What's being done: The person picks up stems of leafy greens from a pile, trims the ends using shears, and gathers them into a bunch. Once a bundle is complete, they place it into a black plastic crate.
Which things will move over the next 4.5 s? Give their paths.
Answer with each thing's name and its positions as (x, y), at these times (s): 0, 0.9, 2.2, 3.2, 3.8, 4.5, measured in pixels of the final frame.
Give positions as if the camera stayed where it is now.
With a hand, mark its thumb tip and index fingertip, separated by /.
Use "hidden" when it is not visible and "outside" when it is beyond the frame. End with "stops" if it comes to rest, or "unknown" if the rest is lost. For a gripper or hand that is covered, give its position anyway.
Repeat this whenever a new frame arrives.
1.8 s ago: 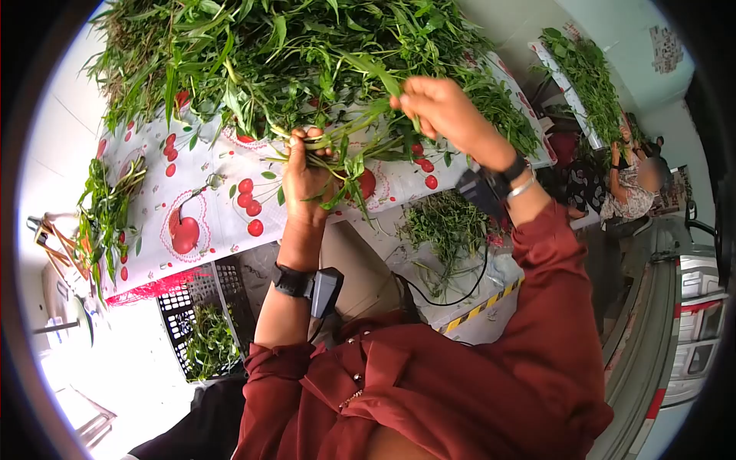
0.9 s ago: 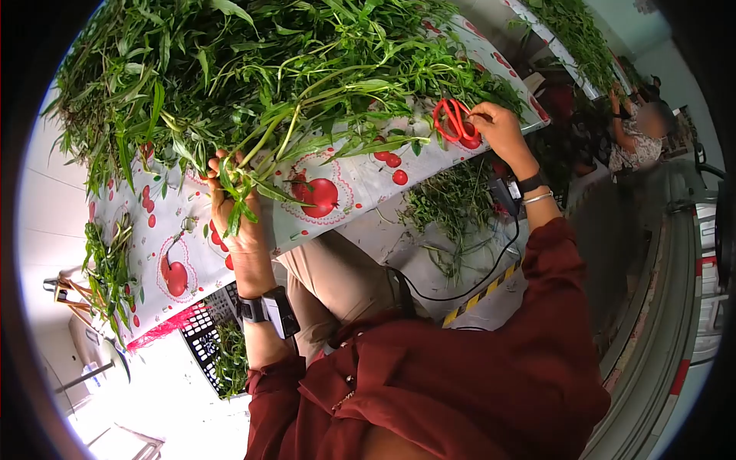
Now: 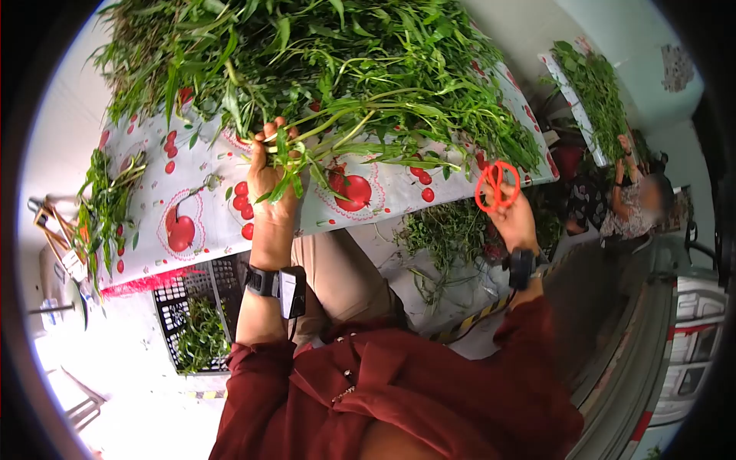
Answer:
orange-handled shears: (496, 185) (411, 176) (413, 184) (408, 175) (405, 151) (432, 175)
right hand: (504, 182)/(491, 180) (430, 157)/(404, 178) (421, 158)/(403, 192) (411, 152)/(396, 180) (402, 131)/(395, 159) (441, 151)/(422, 180)

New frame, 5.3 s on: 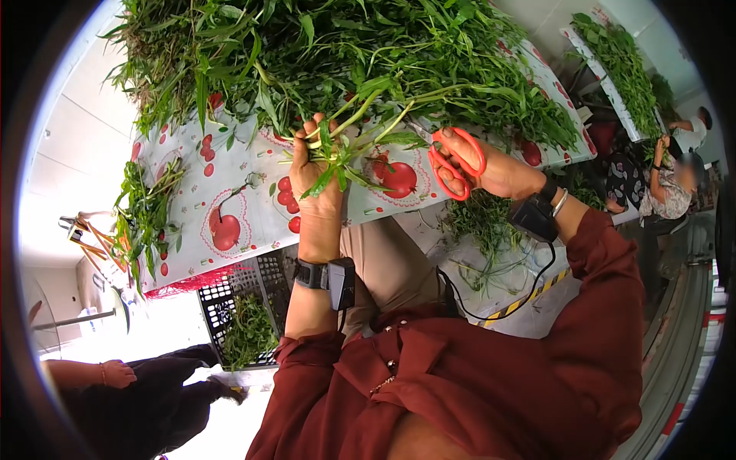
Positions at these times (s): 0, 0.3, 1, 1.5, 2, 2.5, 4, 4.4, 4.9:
bunch of leafy greens: (347, 138) (345, 139) (346, 140) (349, 139) (367, 147) (364, 156) (361, 159) stops
orange-handled shears: (452, 160) (452, 160) (459, 168) (468, 168) (557, 114) hidden hidden (517, 131) (517, 131)
handful of leafy stems: hidden hidden hidden hidden (459, 101) (459, 101) (452, 100) (453, 94) (488, 43)
left hand: (292, 138)/(301, 133) (292, 138)/(302, 132) (292, 139)/(300, 134) (291, 141)/(300, 135) (295, 138)/(305, 137) (303, 136)/(312, 134) (303, 136)/(315, 131) stops
right hand: (445, 133)/(443, 168) (441, 143)/(448, 168) (453, 142)/(453, 178) (453, 158)/(455, 176) (555, 106)/(565, 111) (494, 83)/(494, 78) (446, 113)/(437, 94) (441, 106)/(439, 92) outside

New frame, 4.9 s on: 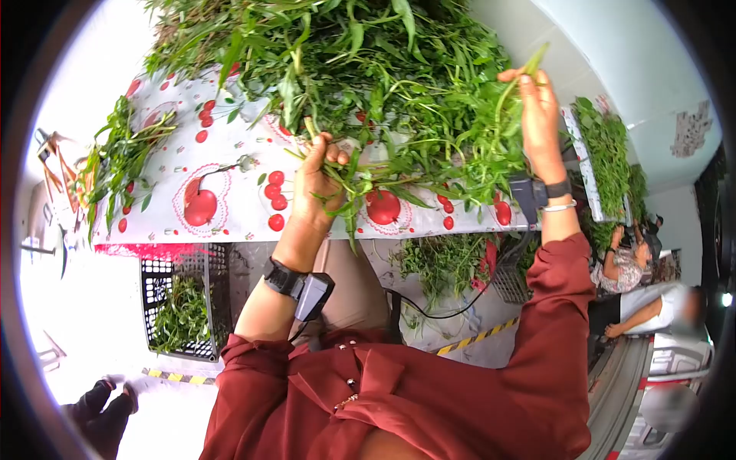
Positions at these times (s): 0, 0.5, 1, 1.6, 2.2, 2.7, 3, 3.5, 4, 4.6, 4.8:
bunch of leafy greens: (359, 181) (350, 180) (352, 179) (363, 183) (361, 182) (366, 191) (368, 194) (371, 189) (374, 188) (370, 179) (364, 180)
handful of leafy stems: (504, 109) (387, 142) (360, 141) hidden hidden hidden hidden hidden hidden hidden hidden
leafy green stem: hidden hidden hidden hidden hidden hidden hidden hidden (436, 142) (429, 149) (372, 145)
left hand: (317, 137)/(329, 139) (328, 138)/(338, 135) (338, 141)/(344, 129) (337, 140)/(346, 132) (339, 147)/(344, 138) (344, 150)/(344, 141) (342, 152)/(342, 144) (305, 138)/(322, 145) (304, 140)/(319, 147) (316, 139)/(334, 133) (318, 138)/(334, 127)
right hand: (525, 75)/(514, 72) (357, 144)/(363, 138) (347, 148)/(341, 125) (349, 168)/(341, 146) (319, 167)/(303, 102) (317, 158)/(292, 132) (313, 159)/(290, 143) (435, 89)/(429, 70) (443, 147)/(447, 143) (418, 130)/(425, 138) (382, 151)/(391, 156)

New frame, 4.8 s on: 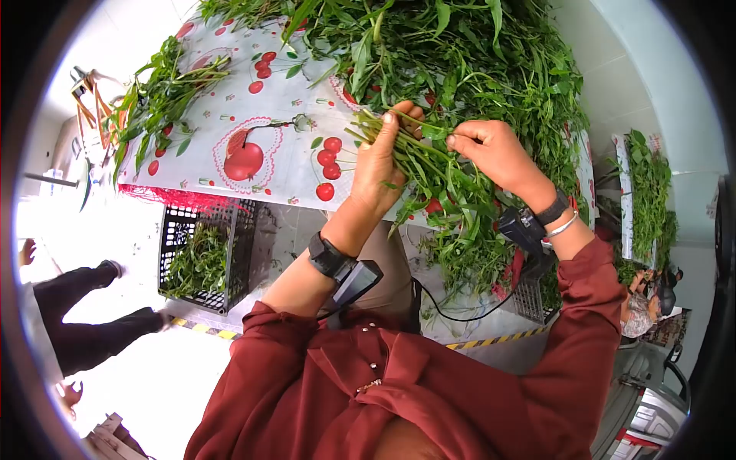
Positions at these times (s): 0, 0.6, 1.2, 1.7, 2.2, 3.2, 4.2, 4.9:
bunch of leafy greens: (428, 167) (435, 170) (440, 176) (439, 180) (440, 177) (436, 173) (429, 159) (437, 162)
long leafy green stem: hidden hidden (529, 123) (575, 130) (639, 116) (504, 113) (431, 129) hidden
left hand: (389, 113)/(406, 105) (376, 114)/(393, 124) (380, 114)/(395, 123) (381, 115)/(397, 125) (379, 114)/(397, 125) (392, 118)/(409, 115) (393, 117)/(406, 114) (382, 113)/(396, 115)
right hand: (453, 141)/(459, 148) (518, 122)/(515, 123) (537, 152)/(533, 159) (625, 168)/(617, 177) (716, 210)/(706, 204) (540, 93)/(561, 101) (409, 97)/(430, 112) (539, 130)/(541, 149)

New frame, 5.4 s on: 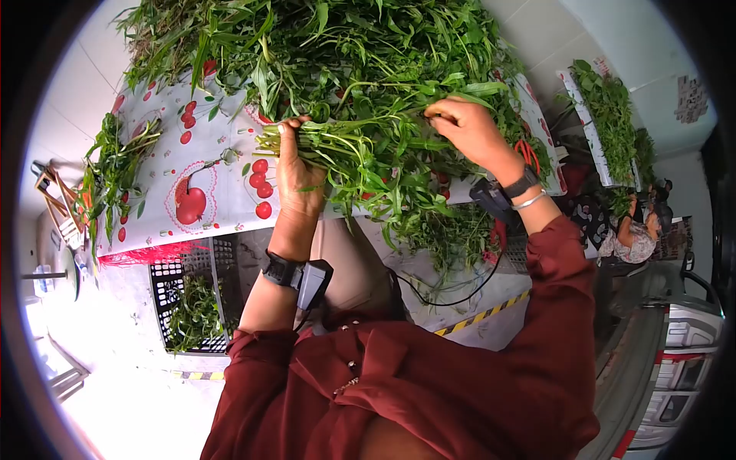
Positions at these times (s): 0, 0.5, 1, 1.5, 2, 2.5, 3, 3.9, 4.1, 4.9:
bunch of leafy greens: (351, 153) (353, 153) (353, 155) (350, 157) (349, 156) (350, 155) (355, 154) (345, 164) (339, 150) (322, 136)
leafy green stem: (454, 94) (433, 96) (410, 116) (402, 116) (400, 117) (394, 102) (436, 79) hidden hidden hidden
left hand: (279, 126)/(296, 125) (280, 126)/(297, 126) (281, 126)/(297, 125) (279, 125)/(296, 126) (281, 126)/(297, 126) (280, 126)/(297, 127) (299, 121)/(313, 119) (306, 126)/(315, 117) (294, 123)/(309, 121) (279, 108)/(297, 112)
right hand: (435, 119)/(435, 116) (419, 127)/(401, 120) (408, 126)/(398, 120) (403, 125)/(397, 116) (400, 126)/(393, 117) (411, 86)/(405, 86) (393, 25)/(378, 29) (310, 140)/(294, 99) (339, 172)/(327, 101) (341, 145)/(333, 122)

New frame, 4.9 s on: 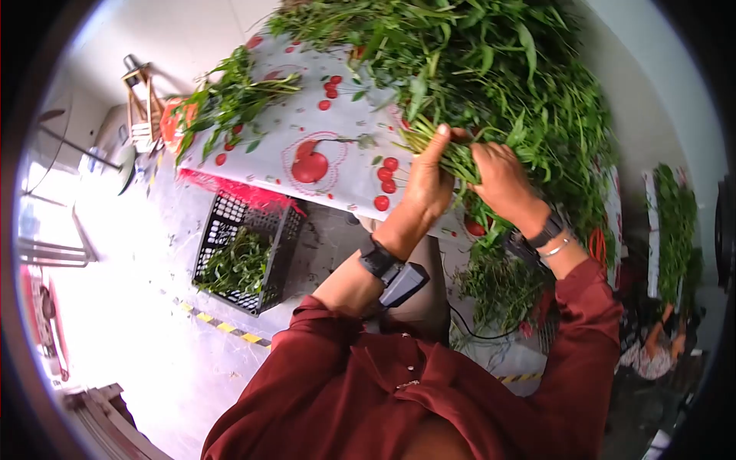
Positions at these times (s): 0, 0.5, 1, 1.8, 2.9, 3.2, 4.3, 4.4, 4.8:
bunch of leafy greens: (462, 163) (466, 139) (253, 24) (280, 68) (234, 95) (224, 93) (268, 90) stops
left hand: (440, 124)/(451, 134) (406, 62)/(436, 88) unknown
right hand: (470, 177)/(475, 156) (455, 160)/(462, 98) (527, 209)/(539, 169) (510, 222)/(515, 203) (468, 190)/(466, 153) (315, 146)/(295, 115) (532, 178)/(532, 174) (563, 192)/(563, 189) (586, 221)/(596, 200)

